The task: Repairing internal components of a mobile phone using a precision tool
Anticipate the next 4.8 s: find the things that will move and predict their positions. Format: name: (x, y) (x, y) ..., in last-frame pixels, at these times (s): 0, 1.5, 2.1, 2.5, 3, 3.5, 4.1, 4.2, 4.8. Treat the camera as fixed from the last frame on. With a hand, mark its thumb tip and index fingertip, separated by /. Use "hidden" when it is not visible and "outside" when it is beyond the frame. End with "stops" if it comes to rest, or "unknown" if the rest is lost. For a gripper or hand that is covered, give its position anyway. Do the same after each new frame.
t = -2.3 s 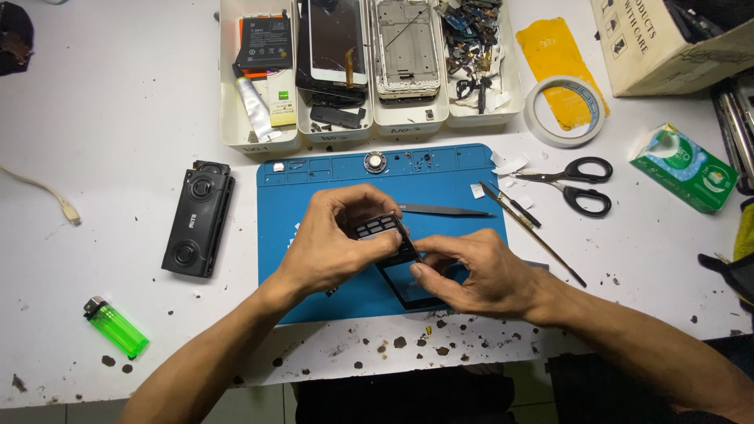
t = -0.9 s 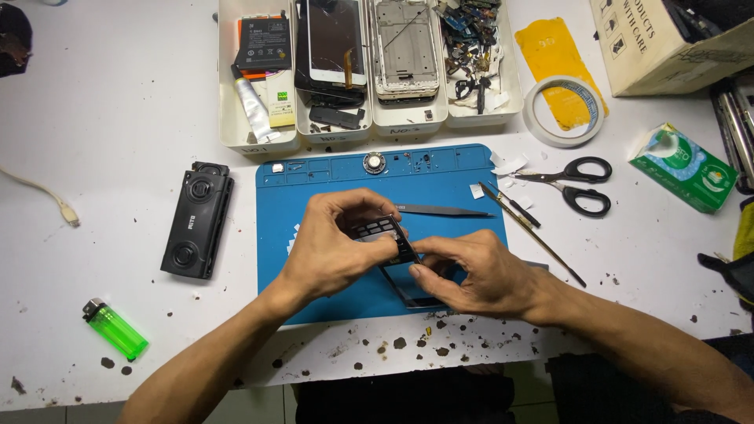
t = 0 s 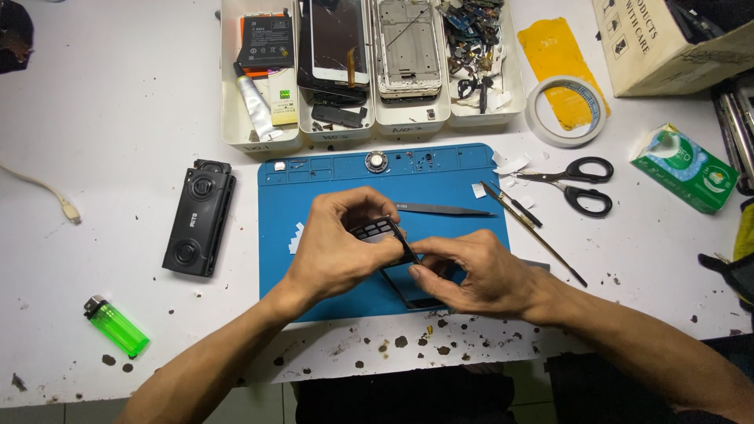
black phone front housing with keypad: (397, 261) (408, 245) (408, 250) (412, 246) (409, 244) stops
black tweezers: (445, 211) (445, 211) (420, 207) (424, 206) (451, 175) (447, 223) (453, 221) (449, 222) (449, 227)
left hand: (395, 239)/(404, 222) (375, 262)/(381, 216) (369, 268)/(373, 227) (373, 265)/(373, 225) (341, 220)/(362, 204) (373, 269)/(378, 233) (374, 266)/(380, 241) (372, 262)/(377, 246) (370, 261)/(364, 265)
right hand: (418, 264)/(401, 254) (423, 229)/(409, 220) (422, 222)/(416, 218) (436, 212)/(430, 196) (446, 192)/(437, 184) (443, 227)/(431, 219) (426, 228)/(420, 221) (423, 232)/(414, 220) (416, 238)/(411, 228)

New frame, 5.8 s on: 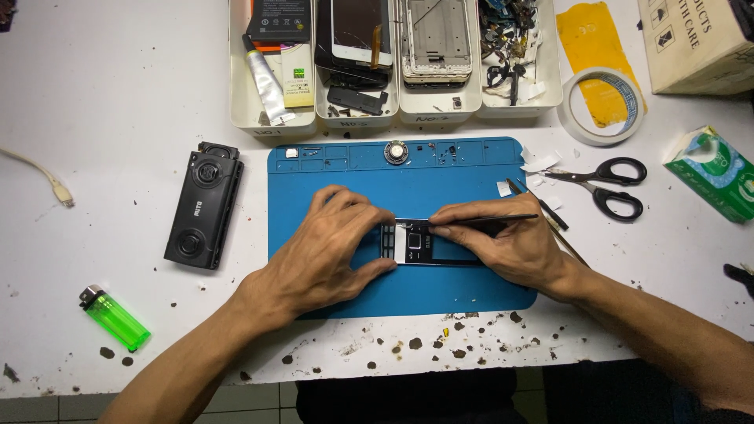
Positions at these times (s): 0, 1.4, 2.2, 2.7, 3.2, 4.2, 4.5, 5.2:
black tweezers: (477, 220) (483, 233) (480, 251) (481, 253) (497, 216) (641, 112) (643, 112) (497, 174)
white tape backing strip: (401, 244) (400, 250) (402, 266) (405, 276) (416, 266) (551, 167) (553, 164) hidden
left hand: (393, 267)/(391, 220) (394, 268)/(398, 225) (397, 269)/(398, 228) (396, 270)/(396, 225) (390, 279)/(413, 226) (401, 269)/(413, 216) (399, 268)/(409, 215) (394, 274)/(417, 232)
right hand: (438, 231)/(433, 219) (441, 254)/(437, 242) (443, 271)/(438, 262) (447, 278)/(443, 267) (472, 237)/(468, 228) (598, 139)/(597, 125) (599, 138)/(594, 123) (500, 209)/(495, 188)

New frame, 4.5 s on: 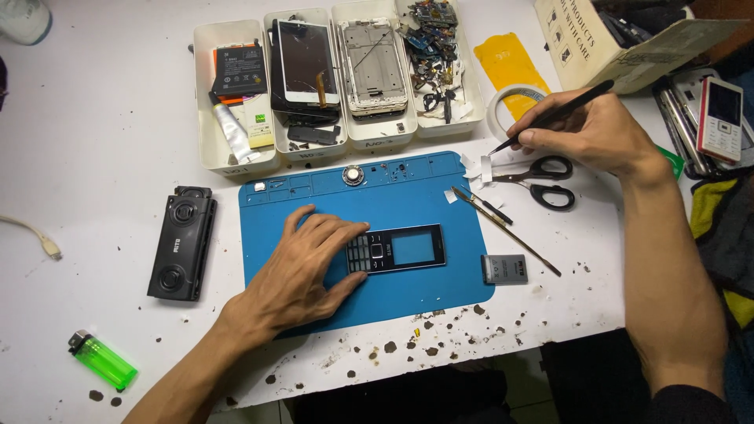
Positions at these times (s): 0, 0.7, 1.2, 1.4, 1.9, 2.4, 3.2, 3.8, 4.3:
black phone front housing with keypad: (396, 250) (384, 256) (381, 252) (371, 220) (357, 204) (363, 206) (362, 209) (357, 208) (354, 208)
black tweezers: (551, 117) (442, 184) (428, 215) (420, 208) (405, 202) (405, 202) (405, 202) (405, 202) hidden
left hand: (364, 278)/(366, 227) (358, 282)/(375, 242) (350, 255)/(362, 250) (344, 249)/(346, 236) (341, 241)/(344, 221) (345, 249)/(348, 222) (340, 251)/(352, 225) stops
right hand: (519, 142)/(513, 131) (445, 212)/(440, 196) (441, 227)/(444, 221) (424, 220)/(416, 212) (393, 235)/(381, 229) (398, 246)/(388, 232) (396, 245)/(388, 233) (396, 242)/(381, 230) (394, 267)/(380, 195)

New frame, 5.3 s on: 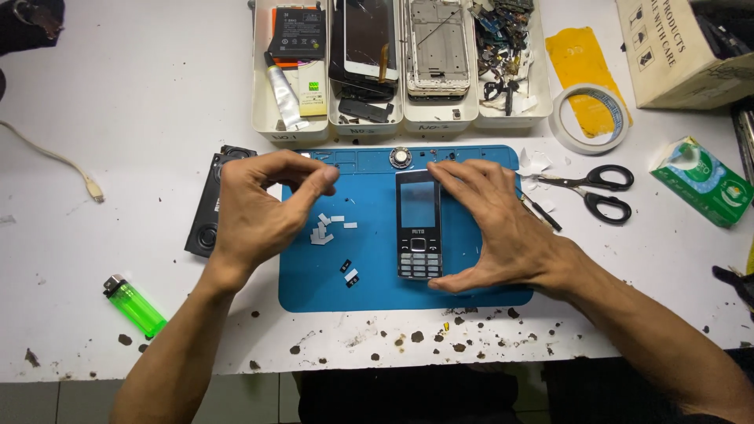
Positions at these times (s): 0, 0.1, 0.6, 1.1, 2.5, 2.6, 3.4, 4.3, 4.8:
left hand: (338, 172)/(336, 176) (326, 160)/(319, 183) (320, 167)/(323, 161) (382, 269)/(384, 200) (387, 285)/(392, 196) (389, 283)/(390, 195) (346, 205)/(368, 175) (330, 225)/(325, 221) (316, 214)/(326, 199)
right hand: (435, 290)/(431, 166) (433, 295)/(427, 173) (428, 297)/(418, 178) (424, 294)/(416, 179) (436, 283)/(419, 192) (435, 281)/(424, 196) (457, 220)/(451, 184) (435, 220)/(436, 197) (467, 225)/(471, 186)

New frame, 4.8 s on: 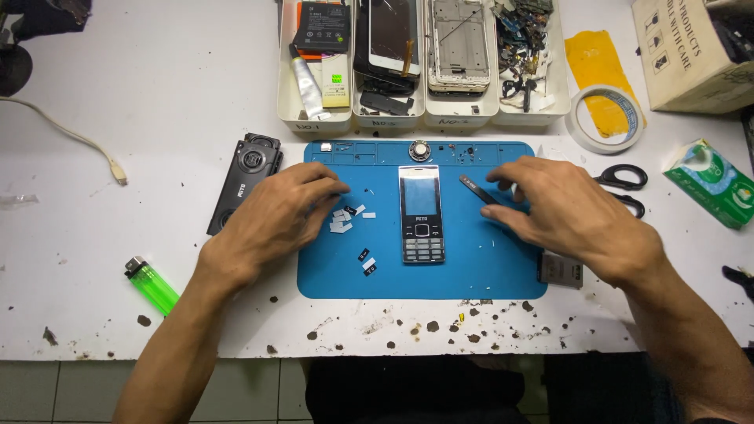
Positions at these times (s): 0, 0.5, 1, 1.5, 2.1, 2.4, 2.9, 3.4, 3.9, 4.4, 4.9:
black tweezers: (484, 194) (490, 185) (417, 200) (402, 212) (401, 217) (404, 207) (491, 178) (493, 178) (498, 176) (507, 174) (511, 179)
left hand: (338, 202)/(347, 188) (315, 191)/(328, 176) (320, 186)/(328, 188) (318, 187)/(327, 189) (332, 199)/(337, 197) (346, 212)/(348, 202) (358, 212)/(357, 207) (357, 205)/(354, 201) (356, 204)/(355, 191) (333, 216)/(335, 201) (334, 210)/(336, 207)
right hand: (486, 217)/(490, 179) (499, 206)/(487, 187) (417, 205)/(402, 194) (404, 220)/(387, 213) (404, 225)/(385, 221) (410, 210)/(390, 207) (486, 190)/(481, 174) (485, 190)/(480, 175) (490, 189)/(485, 171) (498, 186)/(493, 167) (500, 194)/(500, 177)

